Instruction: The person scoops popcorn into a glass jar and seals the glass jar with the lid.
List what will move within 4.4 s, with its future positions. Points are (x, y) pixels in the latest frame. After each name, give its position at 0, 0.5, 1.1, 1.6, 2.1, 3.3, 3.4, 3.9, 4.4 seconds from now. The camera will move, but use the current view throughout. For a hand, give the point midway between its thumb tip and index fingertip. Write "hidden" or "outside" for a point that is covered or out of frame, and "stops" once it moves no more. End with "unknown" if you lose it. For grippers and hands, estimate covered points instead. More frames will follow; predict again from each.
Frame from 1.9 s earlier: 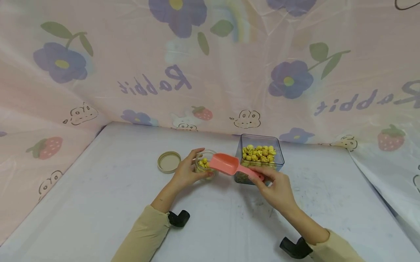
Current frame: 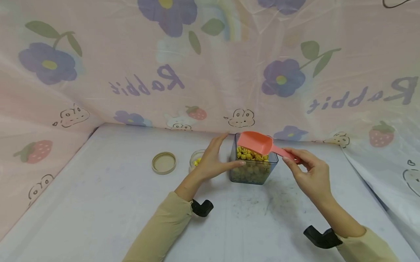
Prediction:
pink plastic scoop: (262, 145) (270, 146) (275, 146) (277, 145) (274, 144) (260, 148) (259, 148) (252, 148) (253, 149)
left hand: (238, 147) (242, 146) (246, 145) stops
right hand: (288, 155) (296, 153) (301, 150) (302, 147) (296, 144) (278, 142) (277, 143) (269, 146) (270, 146)

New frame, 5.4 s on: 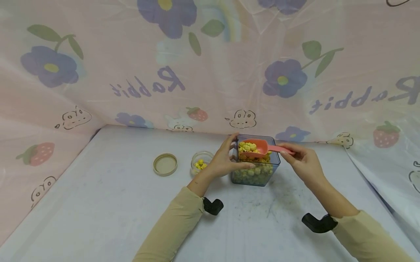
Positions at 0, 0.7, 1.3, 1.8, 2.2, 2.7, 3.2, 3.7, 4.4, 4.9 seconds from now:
pink plastic scoop: (261, 149) (261, 150) (264, 149) (264, 147) (259, 146) (250, 147) (238, 153) (229, 162) (226, 166) (225, 164)
left hand: (248, 148) (246, 148) (247, 147) (238, 147) (226, 147) (213, 150) (206, 160) (204, 163) stops
right hand: (282, 149) (284, 150) (287, 151) (286, 150) (282, 150) (273, 152) (261, 161) (250, 170) (246, 174) (244, 171)

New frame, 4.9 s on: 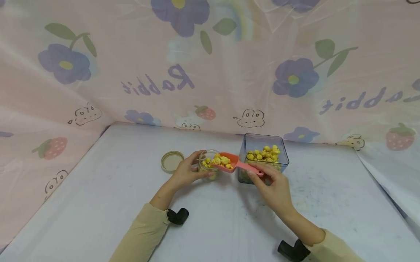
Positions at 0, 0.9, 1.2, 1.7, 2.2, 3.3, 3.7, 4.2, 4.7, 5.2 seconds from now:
pink plastic scoop: (233, 163) (232, 161) (233, 162) (235, 165) (236, 165) (250, 156) (262, 153) (274, 152) (278, 153) (280, 154)
left hand: (211, 163) (211, 163) (211, 164) (211, 164) (212, 163) (227, 156) (235, 155) (243, 150) (251, 148) (253, 146)
right hand: (252, 170) (248, 164) (251, 167) (254, 176) (255, 174) (275, 165) (287, 162) (300, 160) (304, 159) (306, 157)

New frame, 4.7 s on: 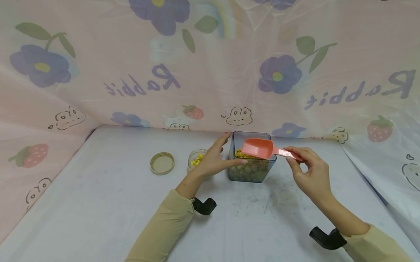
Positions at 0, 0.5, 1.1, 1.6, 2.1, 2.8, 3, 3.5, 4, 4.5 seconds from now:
right hand: (290, 154) (292, 152) (289, 149) (289, 146) (286, 143) (275, 149) (277, 150) (278, 150) (276, 146) (279, 144)

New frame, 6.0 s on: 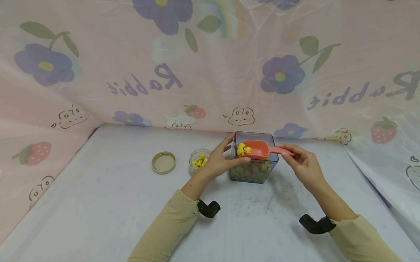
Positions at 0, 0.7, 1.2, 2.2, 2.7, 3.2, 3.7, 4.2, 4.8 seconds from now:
pink plastic scoop: (262, 150) (263, 146) (257, 145) (239, 152) (231, 157) (227, 161) (226, 164) (224, 163) (223, 160)
left hand: (243, 145) (237, 145) (228, 147) (211, 151) (206, 156) (203, 160) stops
right hand: (282, 151) (284, 148) (280, 150) (262, 159) (254, 164) (247, 168) (246, 170) (243, 169) (239, 161)

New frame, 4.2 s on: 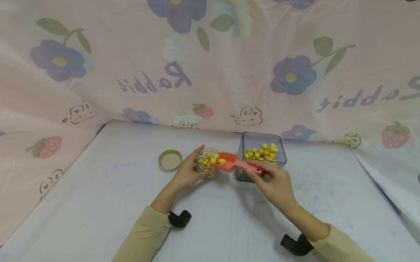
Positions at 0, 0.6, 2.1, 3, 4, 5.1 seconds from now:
pink plastic scoop: (232, 162) (231, 159) (234, 159) (249, 147) (269, 144) (275, 150)
left hand: (210, 160) (210, 160) (210, 160) (223, 151) (239, 147) (252, 144)
right hand: (250, 169) (247, 161) (254, 170) (273, 160) (294, 156) (299, 156)

